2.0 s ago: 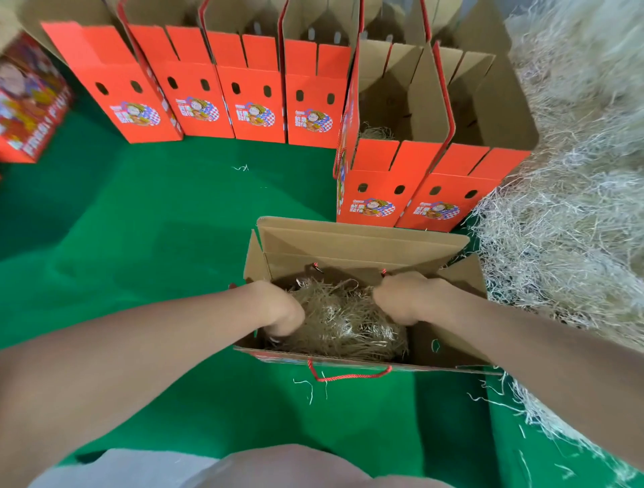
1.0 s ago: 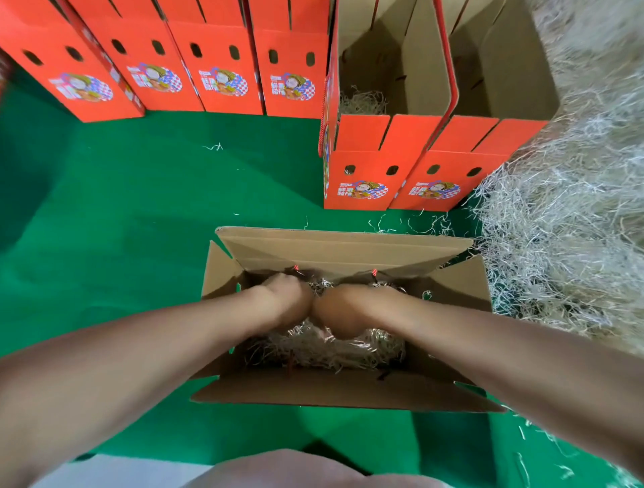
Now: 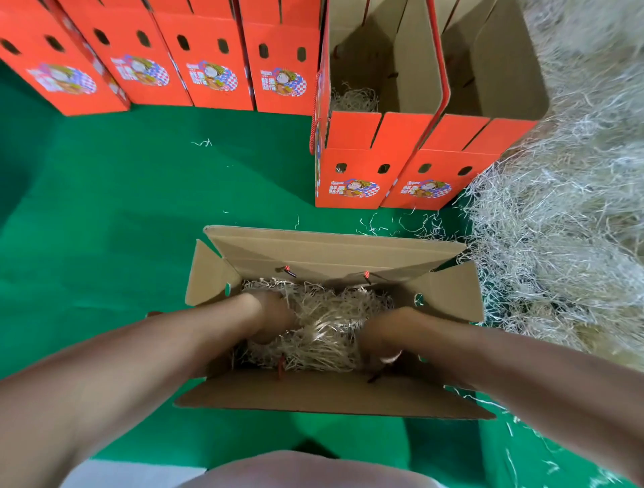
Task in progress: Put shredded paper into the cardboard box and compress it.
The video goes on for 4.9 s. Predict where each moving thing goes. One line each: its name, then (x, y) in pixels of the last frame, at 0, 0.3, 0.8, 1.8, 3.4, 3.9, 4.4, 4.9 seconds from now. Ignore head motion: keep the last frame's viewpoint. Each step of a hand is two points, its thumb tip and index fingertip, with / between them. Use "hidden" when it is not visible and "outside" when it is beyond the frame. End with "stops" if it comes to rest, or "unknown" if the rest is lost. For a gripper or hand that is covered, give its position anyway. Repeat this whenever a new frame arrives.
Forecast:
red cardboard fruit box: (332, 322) (332, 322) (332, 322) (332, 322) (255, 240) (271, 121) (288, 119) (276, 111)
bunch of shredded paper: (318, 327) (320, 327) (311, 325) (311, 324) (252, 208) (277, 106) (285, 100) hidden
left hand: (270, 320)/(296, 316) (281, 318)/(304, 313) (250, 345)/(258, 343) (267, 334)/(262, 338) (187, 275)/(186, 211) (230, 110)/(213, 63) (248, 134)/(222, 91) outside
right hand: (376, 352)/(373, 347) (375, 326)/(371, 324) (364, 338)/(356, 334) (368, 336)/(341, 337) (305, 217)/(313, 195) (303, 130)/(304, 74) unknown

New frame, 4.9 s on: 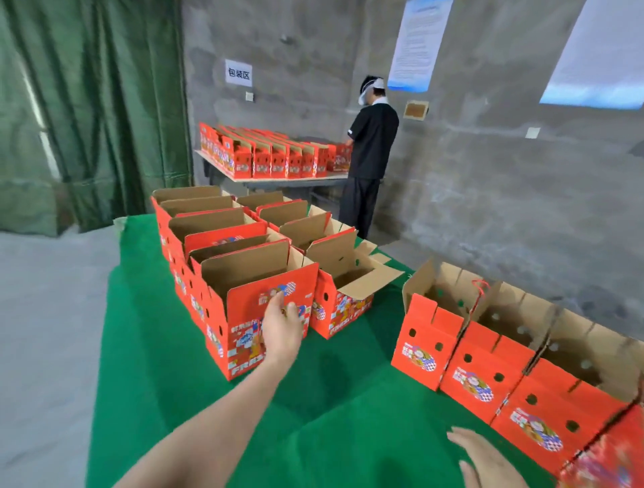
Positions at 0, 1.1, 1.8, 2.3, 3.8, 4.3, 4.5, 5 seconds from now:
red cardboard fruit box: (260, 307) (338, 463) outside outside hidden hidden hidden hidden
left hand: (291, 304)/(282, 294) (345, 380)/(359, 331) outside outside unknown
right hand: (425, 421)/(420, 384) (392, 475)/(391, 486) outside outside unknown

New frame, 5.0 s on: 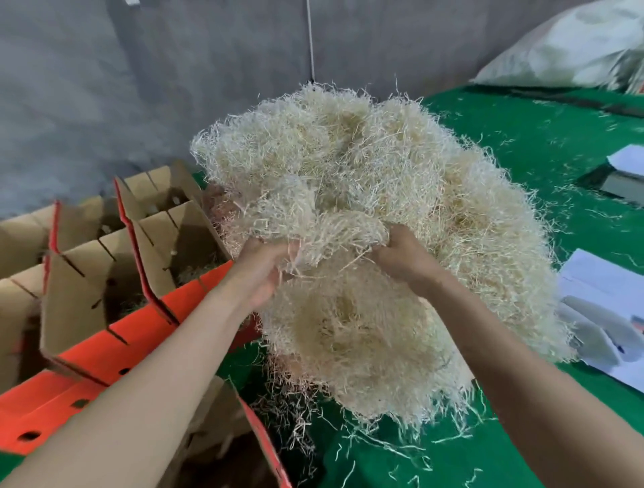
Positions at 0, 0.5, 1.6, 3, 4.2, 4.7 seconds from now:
bunch of shredded paper: (307, 229) (268, 174) (293, 238) (172, 196) outside outside
left hand: (309, 250)/(288, 240) (348, 217)/(335, 214) (269, 255)/(260, 246) (164, 226)/(182, 220) outside outside
right hand: (354, 249)/(357, 249) (310, 199)/(306, 190) (328, 289)/(337, 229) (274, 249)/(264, 233) outside/(38, 315) outside/(50, 470)

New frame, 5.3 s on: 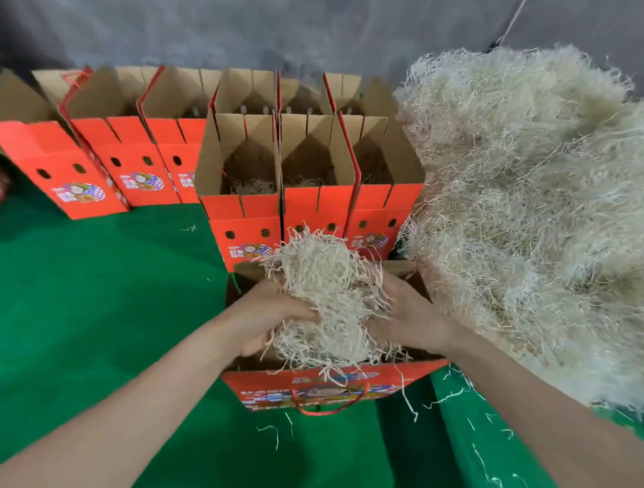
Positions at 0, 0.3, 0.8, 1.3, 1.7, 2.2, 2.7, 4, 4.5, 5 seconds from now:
bunch of shredded paper: (327, 302) (326, 299) (332, 293) (331, 295) (328, 303) (338, 298) (331, 299) (323, 292) (313, 286) (329, 322)
left hand: (323, 321)/(303, 286) (291, 328)/(295, 307) (326, 306)/(324, 288) (314, 306)/(277, 287) (289, 298)/(276, 288) (279, 304)/(292, 281) (262, 277)/(262, 273) (278, 283)/(269, 260) unknown
right hand: (357, 329)/(342, 273) (387, 281)/(389, 260) (357, 318)/(348, 279) (377, 304)/(371, 270) (392, 277)/(400, 247) (373, 286)/(384, 249) (379, 283)/(380, 258) (375, 314)/(373, 272) (383, 301)/(364, 279) (390, 316)/(363, 296)

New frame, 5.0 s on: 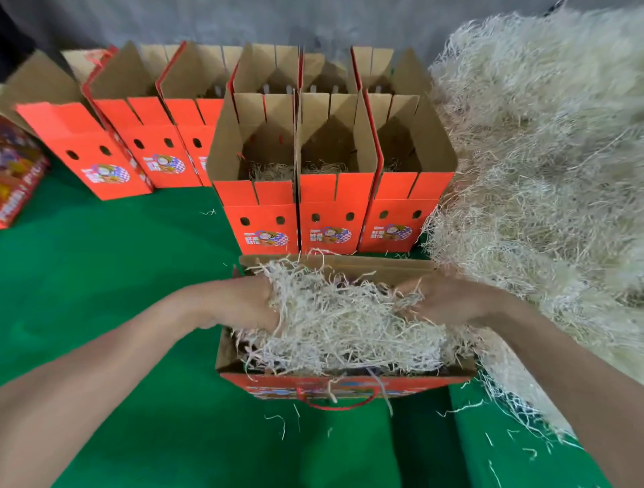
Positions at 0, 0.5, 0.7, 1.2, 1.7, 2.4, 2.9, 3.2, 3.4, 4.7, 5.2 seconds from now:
bunch of shredded paper: (337, 322) (346, 341) (343, 348) (334, 345) (334, 345) (337, 350) (329, 352) (328, 359) (326, 357) (330, 361) (325, 363)
left hand: (269, 318)/(259, 308) (304, 347)/(290, 343) (305, 357)/(286, 344) (313, 274)/(305, 284) (283, 299)/(289, 282) (302, 362)/(299, 359) (289, 357)/(288, 355) (302, 364)/(320, 349) (275, 377)/(277, 367) (279, 392)/(284, 385) (278, 375)/(278, 373)
right hand: (405, 320)/(378, 295) (380, 319)/(388, 328) (375, 327)/(378, 326) (335, 297)/(346, 305) (276, 234)/(275, 238) (366, 351)/(375, 352) (376, 366)/(357, 369) (354, 355)/(342, 354) (372, 362)/(364, 356) (311, 343)/(292, 344) (312, 337)/(293, 337)

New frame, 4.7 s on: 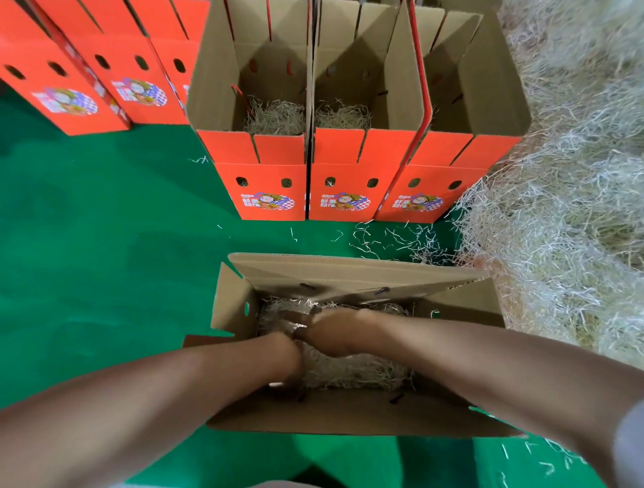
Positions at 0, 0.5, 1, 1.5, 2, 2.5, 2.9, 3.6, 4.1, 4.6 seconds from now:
bunch of shredded paper: (337, 352) (331, 354) (331, 343) (326, 346) (335, 353) (341, 349) (335, 348) (337, 350) (341, 361) (336, 355)
left hand: (280, 382)/(284, 371) (278, 364)/(278, 359) (279, 370)/(287, 355) (284, 350)/(290, 337) (311, 334)/(316, 327) (305, 363)/(326, 354) (311, 357)/(339, 348) (286, 374)/(288, 367) (321, 327)/(310, 328) (278, 299)/(275, 246)
right hand: (317, 332)/(295, 328) (318, 325)/(296, 321) (326, 369)/(316, 353) (343, 367)/(329, 358) (371, 335)/(354, 335) (396, 361)/(380, 335) (382, 366)/(368, 358) (391, 363)/(385, 359) (388, 316)/(365, 317) (405, 263)/(433, 277)

